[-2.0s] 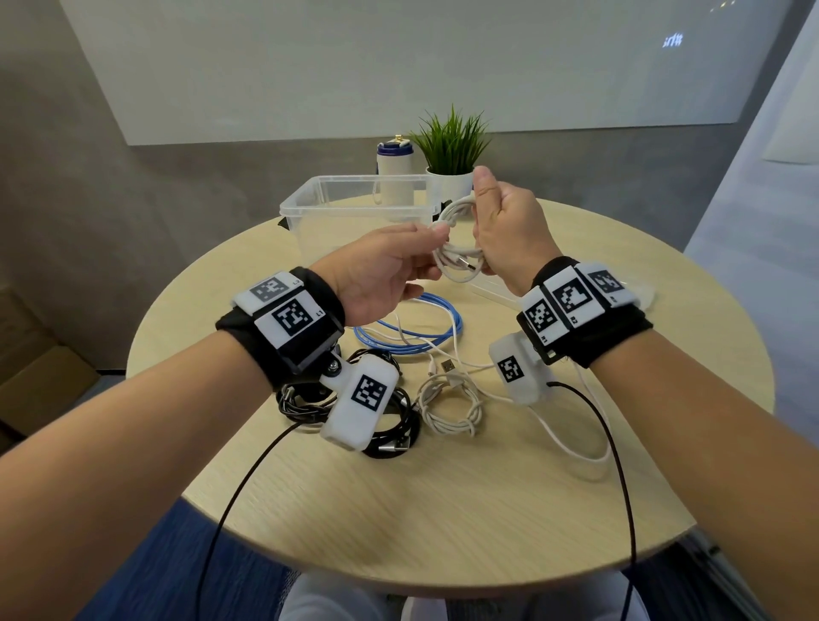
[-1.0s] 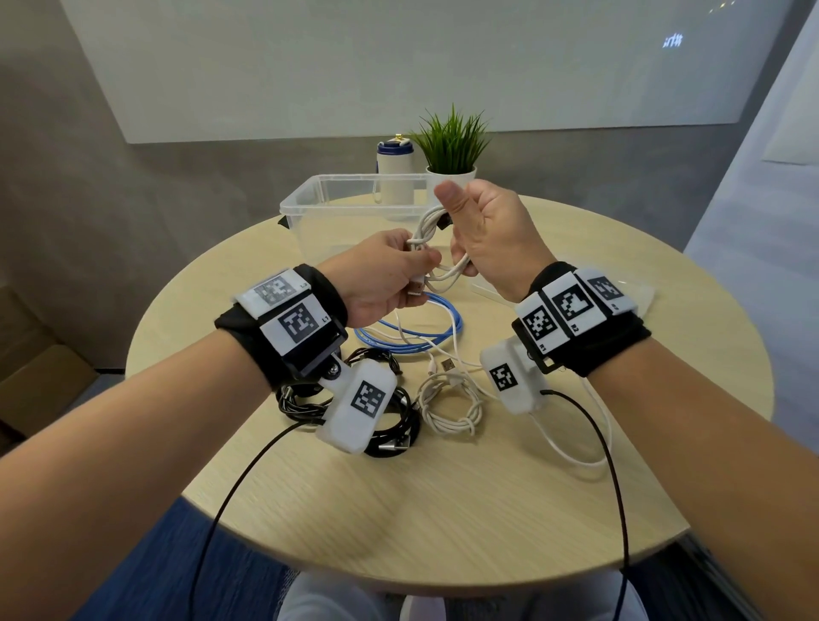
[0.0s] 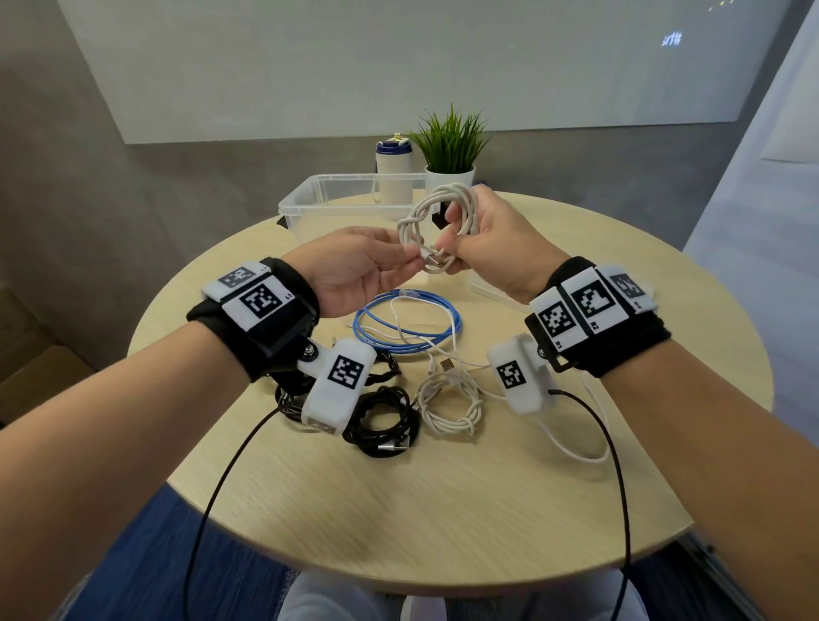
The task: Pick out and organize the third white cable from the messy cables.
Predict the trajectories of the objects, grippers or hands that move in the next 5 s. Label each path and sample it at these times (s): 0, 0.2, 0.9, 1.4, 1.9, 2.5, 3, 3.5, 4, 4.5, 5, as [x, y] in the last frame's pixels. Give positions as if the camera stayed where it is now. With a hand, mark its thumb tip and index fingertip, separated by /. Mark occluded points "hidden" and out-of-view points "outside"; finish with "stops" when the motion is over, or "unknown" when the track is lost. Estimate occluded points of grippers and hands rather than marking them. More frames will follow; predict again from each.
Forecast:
off-white coiled cable: [438, 227] [441, 223] [421, 230] [425, 264] [408, 277] [415, 266] [413, 272] [420, 278] [423, 272] [425, 255] [416, 270]
left hand: [414, 250]/[427, 244] [419, 243]/[433, 238] [412, 249]/[416, 241] [425, 214]/[438, 259] [414, 239]/[410, 264] [417, 219]/[412, 250] [426, 230]/[403, 257] [413, 231]/[416, 266] [414, 232]/[412, 258] [396, 219]/[414, 240] [401, 239]/[420, 263]
right hand: [444, 237]/[446, 220] [448, 240]/[448, 216] [437, 231]/[427, 238] [427, 255]/[421, 255] [432, 244]/[427, 253] [418, 253]/[420, 241] [422, 265]/[419, 243] [420, 267]/[409, 246] [420, 253]/[413, 232] [429, 232]/[425, 256] [444, 273]/[421, 275]

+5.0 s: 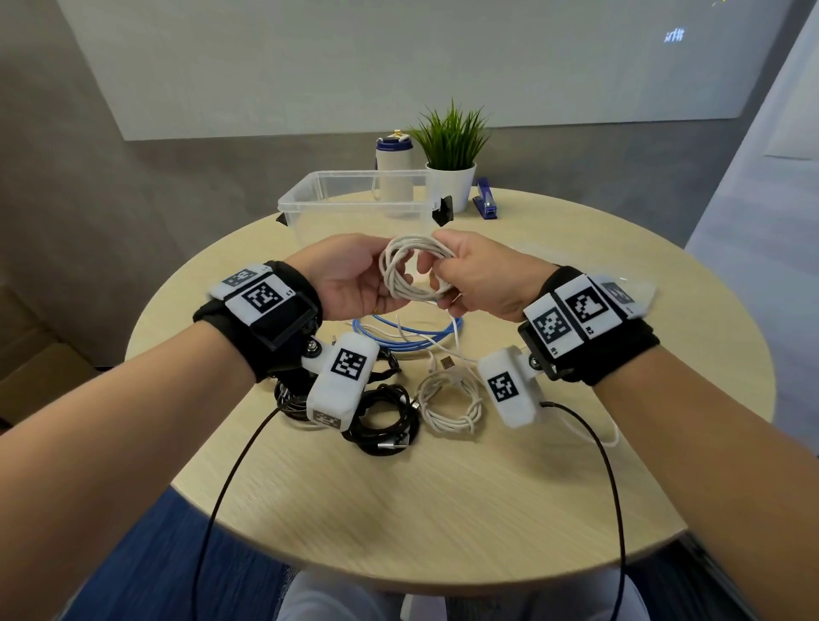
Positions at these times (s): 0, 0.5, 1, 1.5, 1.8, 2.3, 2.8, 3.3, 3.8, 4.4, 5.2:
off-white coiled cable: [416, 268] [413, 280] [420, 275] [429, 278] [425, 282] [423, 283] [420, 279] [424, 275] [415, 275] [361, 283] [310, 308]
white USB cable: [559, 416] [559, 416] [559, 416] [559, 416] [559, 416] [559, 416] [559, 416] [559, 416] [559, 416] [559, 416] [416, 336]
left hand: [401, 237]/[420, 260] [394, 252]/[410, 261] [385, 220]/[393, 230] [418, 254]/[422, 260] [411, 265]/[415, 265] [409, 256]/[401, 258] [401, 256]/[402, 263] [418, 255]/[415, 274] [406, 274]/[404, 261] [346, 266]/[327, 256] [308, 304]/[300, 308]
right hand: [444, 271]/[421, 273] [443, 280]/[425, 285] [443, 276]/[436, 281] [442, 267]/[436, 276] [437, 270]/[431, 279] [437, 275]/[431, 283] [416, 258]/[417, 281] [426, 251]/[423, 274] [422, 249]/[408, 252] [391, 277]/[401, 284] [412, 285]/[391, 249]

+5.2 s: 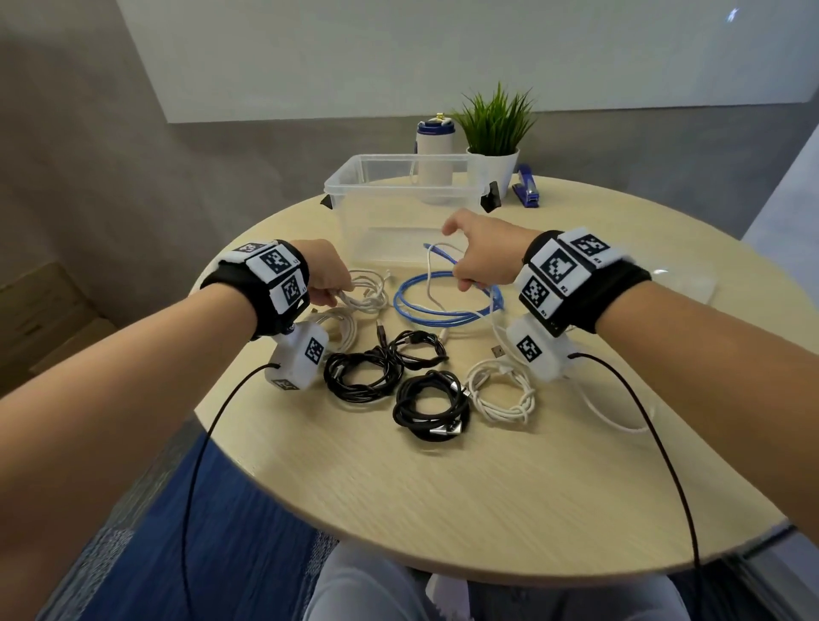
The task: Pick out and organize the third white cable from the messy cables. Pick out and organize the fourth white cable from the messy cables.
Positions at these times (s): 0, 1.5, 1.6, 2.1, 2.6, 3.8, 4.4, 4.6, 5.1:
off-white coiled cable: [362, 291] hidden hidden hidden [406, 286] stops
white USB cable: [493, 320] [548, 300] [546, 292] [527, 270] [487, 203] [521, 170] [529, 207] [506, 202] [543, 169]
blue network cable: [447, 297] [492, 296] [491, 293] [473, 302] stops
left hand: [354, 287]/[345, 291] [501, 233]/[499, 236] [492, 225]/[492, 235] [532, 229]/[523, 232] [453, 117]/[470, 131] [482, 166]/[487, 179] [481, 225]/[491, 238] [473, 191]/[477, 204] [475, 204]/[481, 215]
right hand: [462, 271]/[440, 234] [524, 156]/[525, 160] [530, 169]/[532, 174] [565, 146]/[543, 132] [547, 165]/[543, 197] [537, 151]/[553, 199] [549, 139]/[526, 166] [528, 188]/[517, 214] [555, 120]/[547, 149]

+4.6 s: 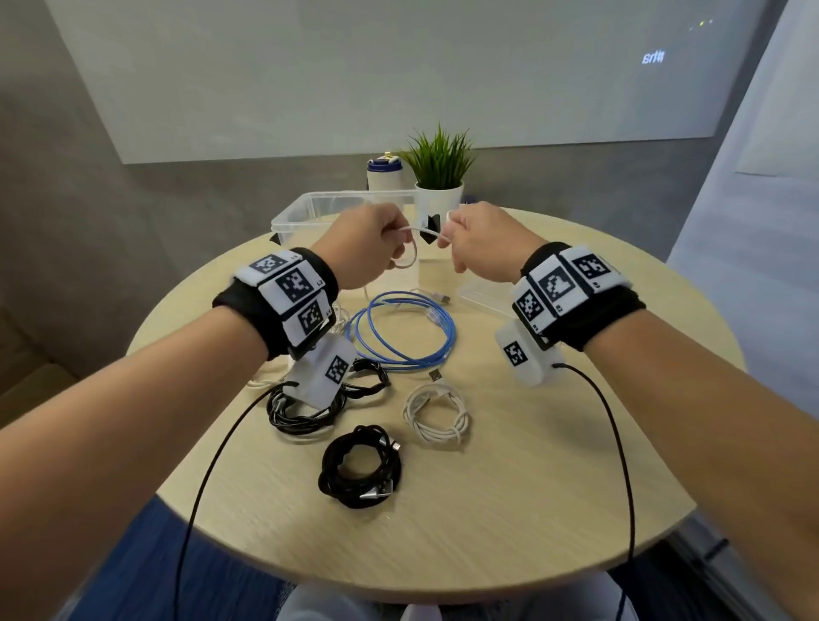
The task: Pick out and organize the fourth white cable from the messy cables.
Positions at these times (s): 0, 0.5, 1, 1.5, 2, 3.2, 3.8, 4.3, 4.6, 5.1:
white USB cable: [421, 239] [448, 210] [478, 225] [437, 227] [468, 191] [452, 212] [455, 224] [437, 264] [431, 242] [415, 238]
left hand: [402, 228]/[407, 239] [407, 238]/[414, 248] [425, 271]/[435, 281] [400, 205]/[415, 205] [422, 274]/[438, 285] [417, 238]/[431, 253] [422, 272]/[432, 285] [404, 217]/[401, 235] [426, 207]/[434, 225] [405, 223]/[409, 244]
right hand: [451, 223]/[445, 246] [466, 164]/[458, 191] [483, 159]/[462, 178] [436, 213]/[449, 254] [489, 139]/[473, 157] [473, 160]/[468, 192] [439, 224]/[458, 245] [418, 224]/[427, 251] [424, 193]/[416, 215] [419, 223]/[414, 197]

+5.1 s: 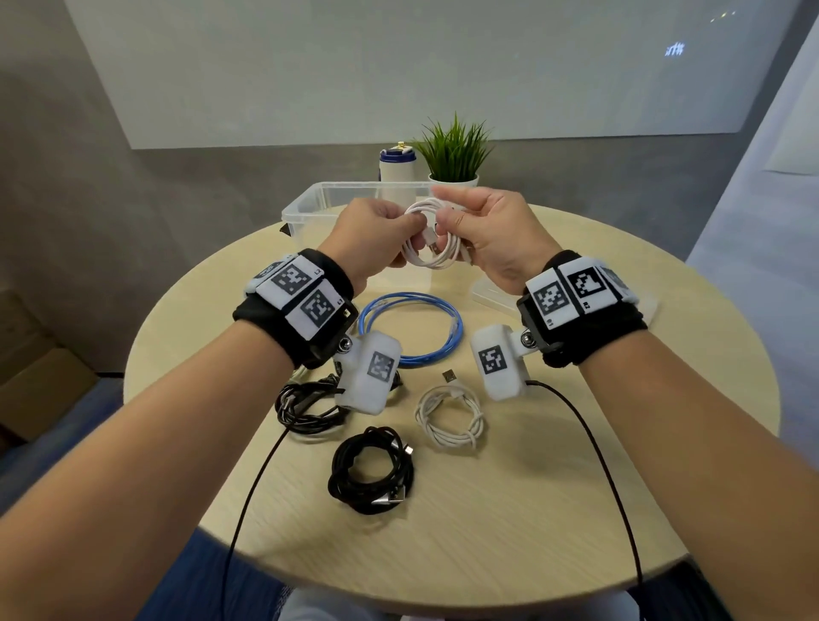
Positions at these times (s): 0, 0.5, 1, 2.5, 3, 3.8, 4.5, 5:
white USB cable: [433, 233] [424, 257] [417, 266] [424, 268] [420, 258] [420, 258] [422, 265] [427, 251]
left hand: [422, 217]/[425, 240] [420, 235]/[426, 247] [411, 252]/[419, 256] [382, 202]/[403, 247] [407, 251]/[391, 247] [388, 239]/[380, 220] [392, 236]/[393, 237] [395, 237]/[400, 241]
right hand: [437, 217]/[432, 189] [430, 246]/[409, 240] [419, 241]/[413, 252] [412, 239]/[418, 257] [412, 222]/[417, 250] [410, 234]/[409, 246] [414, 240]/[414, 267] [422, 229]/[415, 248]

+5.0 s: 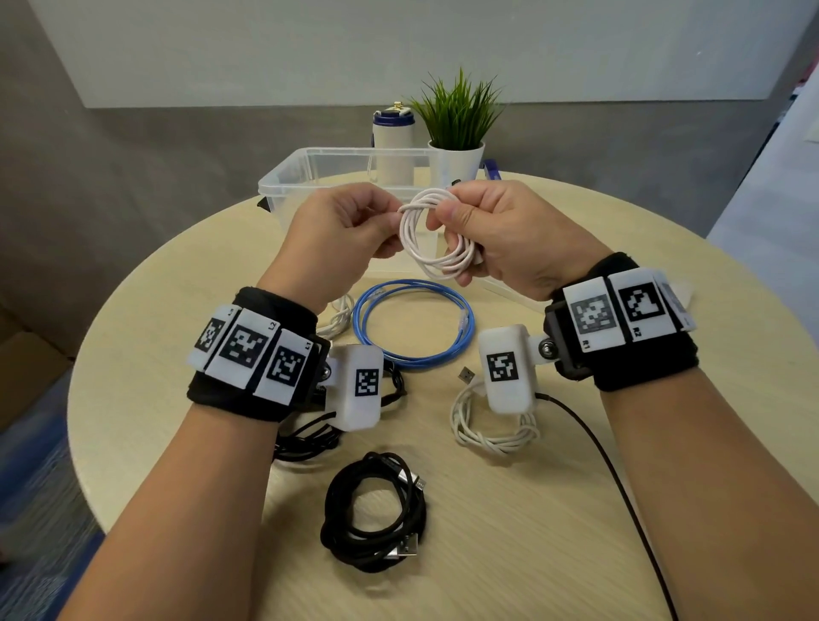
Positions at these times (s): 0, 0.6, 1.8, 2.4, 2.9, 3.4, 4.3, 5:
white USB cable: [439, 233] [450, 218] [443, 216] [450, 217] [442, 226] [439, 229] [414, 240] [436, 225]
left hand: [398, 214]/[406, 220] [428, 242]/[423, 210] [429, 231]/[417, 203] [423, 224]/[432, 198] [433, 212]/[416, 223] [418, 216]/[415, 228] [405, 232]/[401, 246] [421, 248]/[427, 235]
right hand: [433, 205]/[425, 230] [444, 186]/[428, 191] [440, 194]/[427, 206] [443, 196]/[426, 194] [437, 204]/[422, 192] [435, 205]/[425, 209] [420, 254]/[403, 210] [449, 222]/[441, 190]

